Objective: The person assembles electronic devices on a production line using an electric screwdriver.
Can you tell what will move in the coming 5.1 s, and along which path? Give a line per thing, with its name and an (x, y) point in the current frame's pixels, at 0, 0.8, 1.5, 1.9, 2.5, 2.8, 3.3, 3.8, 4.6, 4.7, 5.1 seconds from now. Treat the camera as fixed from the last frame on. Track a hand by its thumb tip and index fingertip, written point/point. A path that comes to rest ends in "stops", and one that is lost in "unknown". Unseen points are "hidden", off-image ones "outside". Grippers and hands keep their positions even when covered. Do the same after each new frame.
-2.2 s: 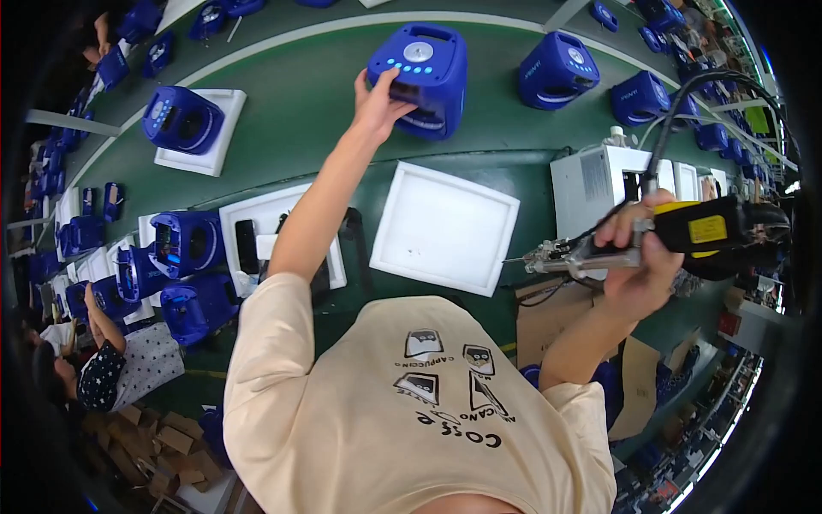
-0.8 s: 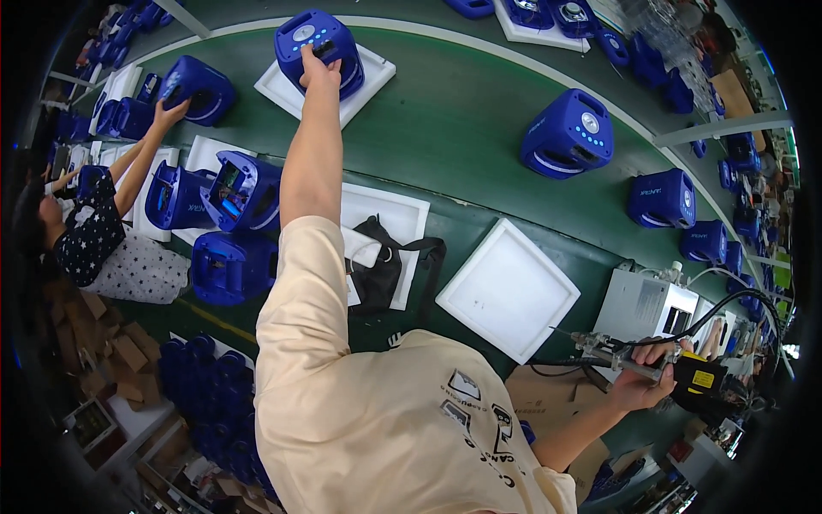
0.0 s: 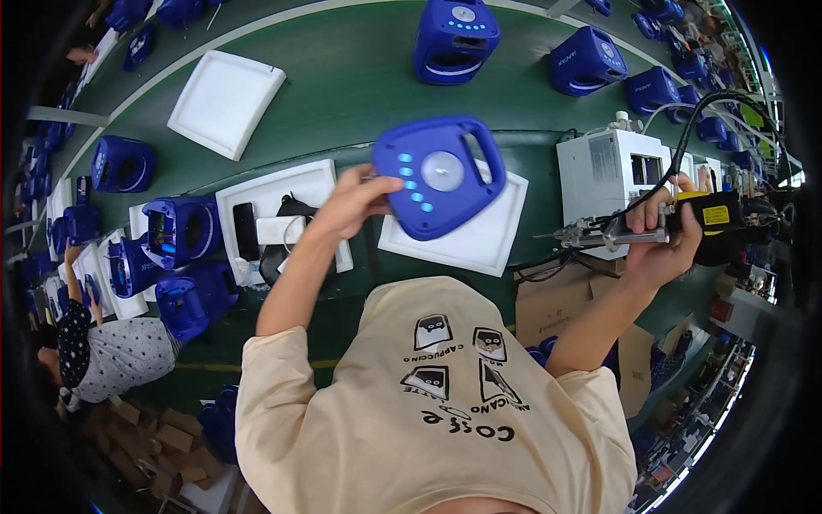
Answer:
blue speaker: (439, 176) (469, 208) (472, 207) (470, 210) (472, 212) (473, 211) (470, 210) stops
black and yellow electric screwdriver: (681, 218) (659, 225) (633, 207) (697, 272) (645, 286) (637, 276) (681, 281) (627, 208) (590, 182) (588, 179) (675, 264)
left hand: (399, 178)/(395, 173) (447, 206)/(439, 162) stops
right hand: (691, 206)/(674, 173) (658, 223)/(647, 192) (623, 199)/(611, 186) (730, 299)/(722, 253) (641, 289)/(633, 261) (624, 277)/(613, 254) (711, 300)/(702, 265) (636, 204)/(620, 162) (572, 172)/(562, 152) (579, 170)/(560, 147) (722, 319)/(720, 250)

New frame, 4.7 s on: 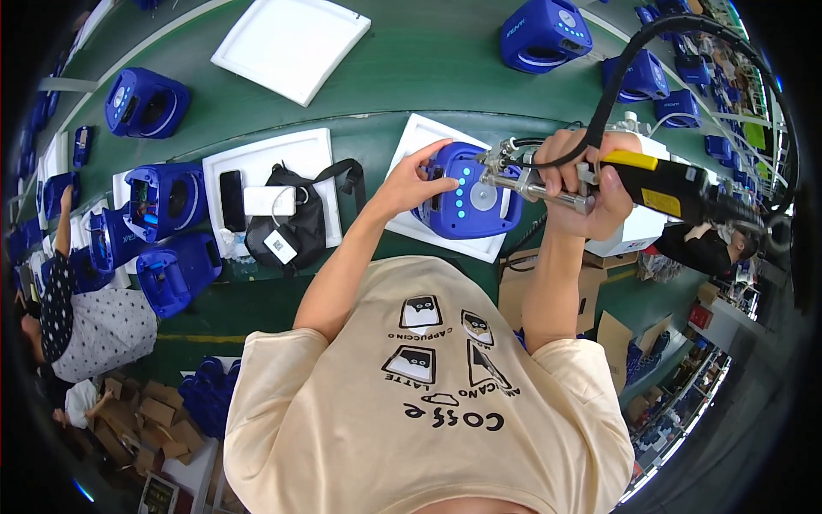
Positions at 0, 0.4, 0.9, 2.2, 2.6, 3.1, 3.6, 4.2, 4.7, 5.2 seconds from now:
blue speaker: (470, 191) (471, 191) (473, 191) (477, 196) (477, 196) (477, 196) (477, 196) (479, 199) (481, 201) (487, 207)
black and yellow electric screwdriver: (623, 182) (700, 279) (626, 324) (674, 341) (664, 341) (665, 335) (643, 339) (619, 341) (609, 336) (680, 337)
left hand: (456, 185)/(455, 140) (456, 185)/(453, 140) (458, 184)/(452, 142) (465, 239)/(465, 232) (468, 234)/(469, 228) (464, 240)/(467, 231) (432, 190)/(412, 167) (449, 195)/(426, 169) (451, 196)/(431, 167) (456, 197)/(435, 167)
right hand: (614, 172)/(598, 145) (732, 340)/(744, 279) (620, 344)/(614, 299) (685, 363)/(674, 332) (668, 361)/(662, 316) (675, 357)/(673, 317) (644, 348)/(634, 310) (611, 347)/(599, 319) (585, 341)/(573, 298) (689, 346)/(690, 303)

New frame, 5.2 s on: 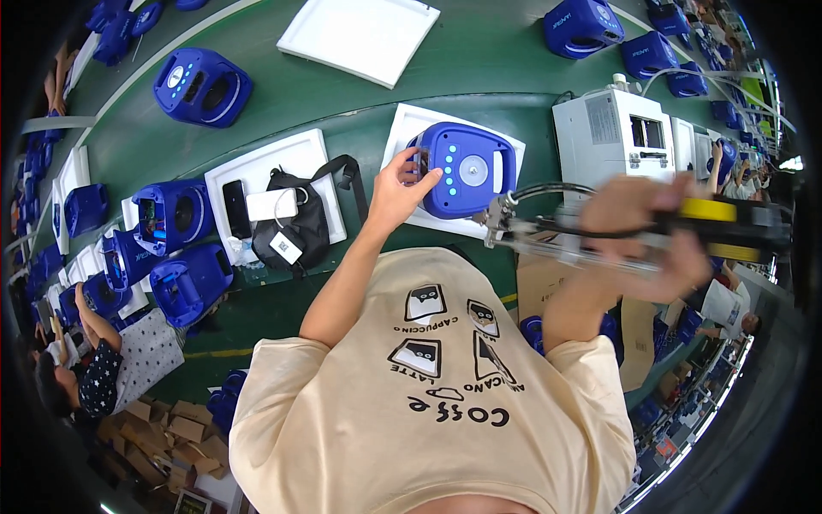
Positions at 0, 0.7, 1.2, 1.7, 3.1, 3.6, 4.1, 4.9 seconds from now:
blue speaker: (464, 170) (467, 154) outside outside stops
blue speaker: (202, 87) (202, 87) (202, 87) (202, 87) (202, 87) (202, 87) (202, 87) (266, 40)
black and yellow electric screwdriver: (668, 229) (711, 176) (702, 177) (654, 105) (605, 30) (605, 40) stops
left hand: (439, 172)/(417, 151) (428, 148)/(406, 122) outside outside/(350, 16) outside (648, 497)/(664, 477) (580, 389)/(580, 350) (262, 53)/(282, 61)
right hand: (686, 244)/(670, 193) (724, 161)/(698, 134) (693, 168)/(675, 152) (615, 96)/(621, 71) (543, 80)/(597, 54) (454, 239)/(458, 223) (460, 233)/(470, 213) (465, 238)/(474, 220)

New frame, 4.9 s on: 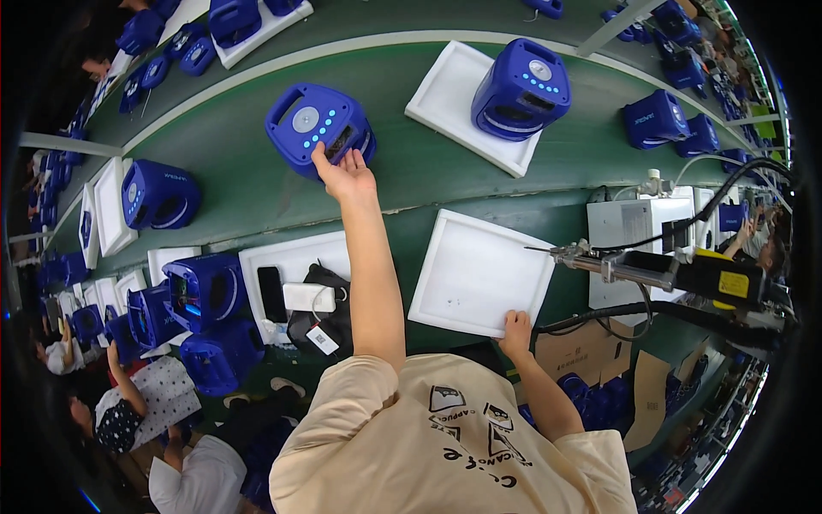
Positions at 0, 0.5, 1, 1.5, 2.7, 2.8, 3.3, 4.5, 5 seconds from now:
blue speaker: (320, 130) (324, 158) (465, 278) (497, 276) (507, 288) (506, 287) (506, 288) hidden hidden
black and yellow electric screwdriver: (681, 274) (681, 274) (714, 294) (724, 340) (673, 311) (671, 308) (658, 298) (687, 345) (680, 329)
left hand: (314, 140)/(332, 145) (308, 195)/(326, 190) (435, 316)/(440, 305) (476, 293)/(459, 287) (471, 279)/(464, 257) stops
right hand: (497, 335)/(508, 320) (592, 338)/(628, 317) (725, 256)/(720, 239) (770, 295)/(739, 276) (661, 272)/(648, 245) (659, 269)/(646, 244) (651, 254)/(637, 231) (680, 310)/(673, 295) (675, 296)/(661, 280)

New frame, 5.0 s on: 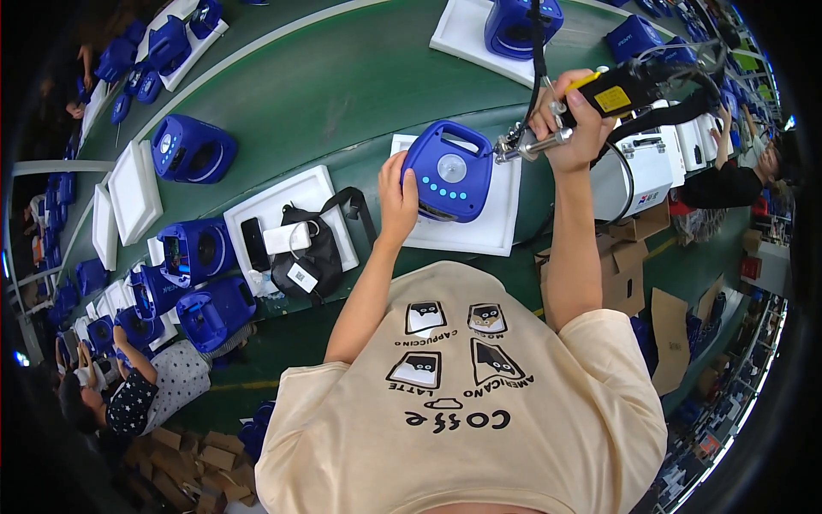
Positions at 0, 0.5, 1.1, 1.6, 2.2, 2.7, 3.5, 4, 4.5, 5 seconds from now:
blue speaker: hidden (448, 172) (449, 173) (446, 173) (449, 174) (448, 173) (446, 172) (437, 172) (388, 36) (409, 40)
black and yellow electric screwdriver: (591, 103) (649, 216) (604, 209) (617, 208) (528, 143) (499, 128) (706, 142) (651, 124) (619, 146) (613, 141)
right hand: (577, 84)/(556, 78) (671, 217)/(633, 176) (592, 208)/(568, 183) (638, 213)/(608, 171) (501, 137)/(480, 109) (462, 128)/(452, 108) unknown

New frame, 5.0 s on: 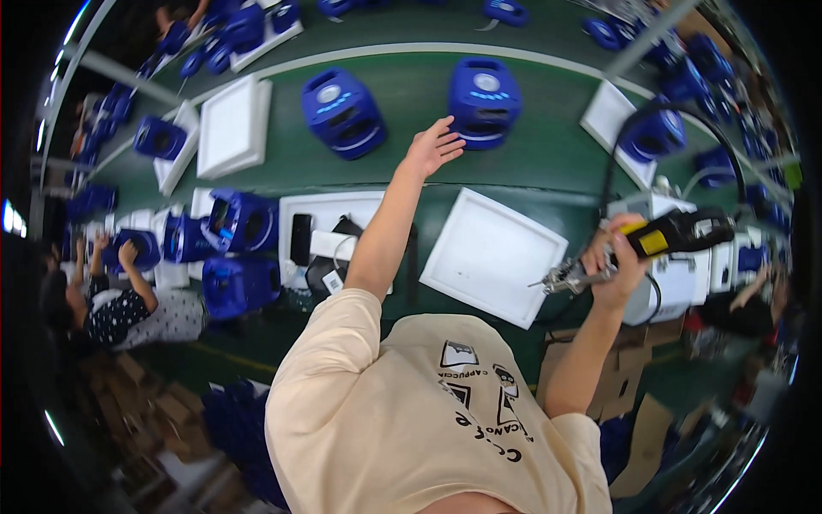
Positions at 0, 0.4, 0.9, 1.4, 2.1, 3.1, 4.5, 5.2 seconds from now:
blue speaker: (343, 113) (331, 117) (429, 152) (514, 260) (505, 242) (506, 239) (513, 243) (488, 239)
black and yellow electric screwdriver: (636, 244) (621, 227) (646, 231) (661, 259) (650, 219) (618, 192) (634, 268) (609, 199)
left hand: (442, 114)/(443, 126) (329, 110)/(338, 123) (370, 170)/(383, 170) (474, 256)/(467, 254) (474, 247)/(463, 209) stops
right hand: (615, 234)/(612, 223) (602, 210)/(598, 202) (626, 214)/(626, 210) (652, 240)/(649, 229) (635, 203)/(629, 187) (598, 179)/(594, 171) (615, 258)/(613, 248) (595, 193)/(584, 170)

